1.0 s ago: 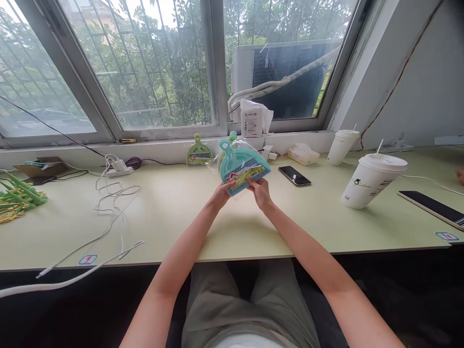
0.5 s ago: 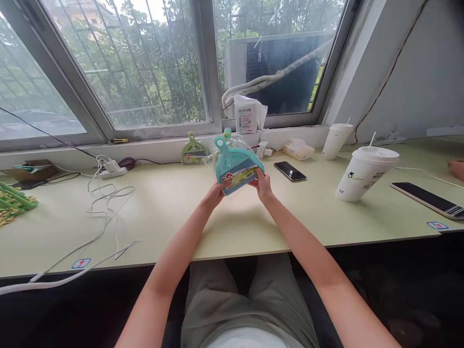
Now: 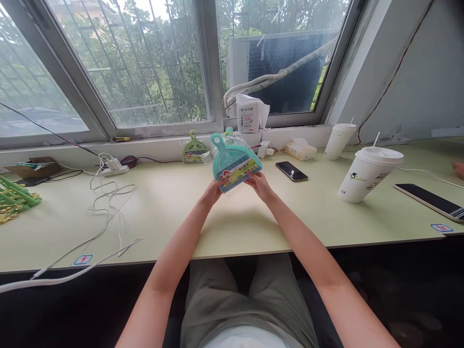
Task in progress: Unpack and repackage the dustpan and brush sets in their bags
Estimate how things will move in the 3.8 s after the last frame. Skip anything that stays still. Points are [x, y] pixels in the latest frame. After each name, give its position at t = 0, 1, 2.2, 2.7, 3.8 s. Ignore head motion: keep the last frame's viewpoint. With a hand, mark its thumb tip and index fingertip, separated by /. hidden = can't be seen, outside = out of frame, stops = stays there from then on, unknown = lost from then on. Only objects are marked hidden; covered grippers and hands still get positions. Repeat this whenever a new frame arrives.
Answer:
teal dustpan and brush set in clear bag: [235, 164] [237, 164] [233, 170] [224, 175] [230, 176]
left hand: [231, 179]/[232, 172] [230, 178]/[230, 172] [226, 181]/[229, 176] [219, 183]/[221, 180] [219, 176]/[221, 174]
right hand: [248, 170]/[245, 169] [246, 173]/[246, 171] [241, 176]/[241, 175] [245, 186]/[240, 171] [242, 180]/[243, 178]

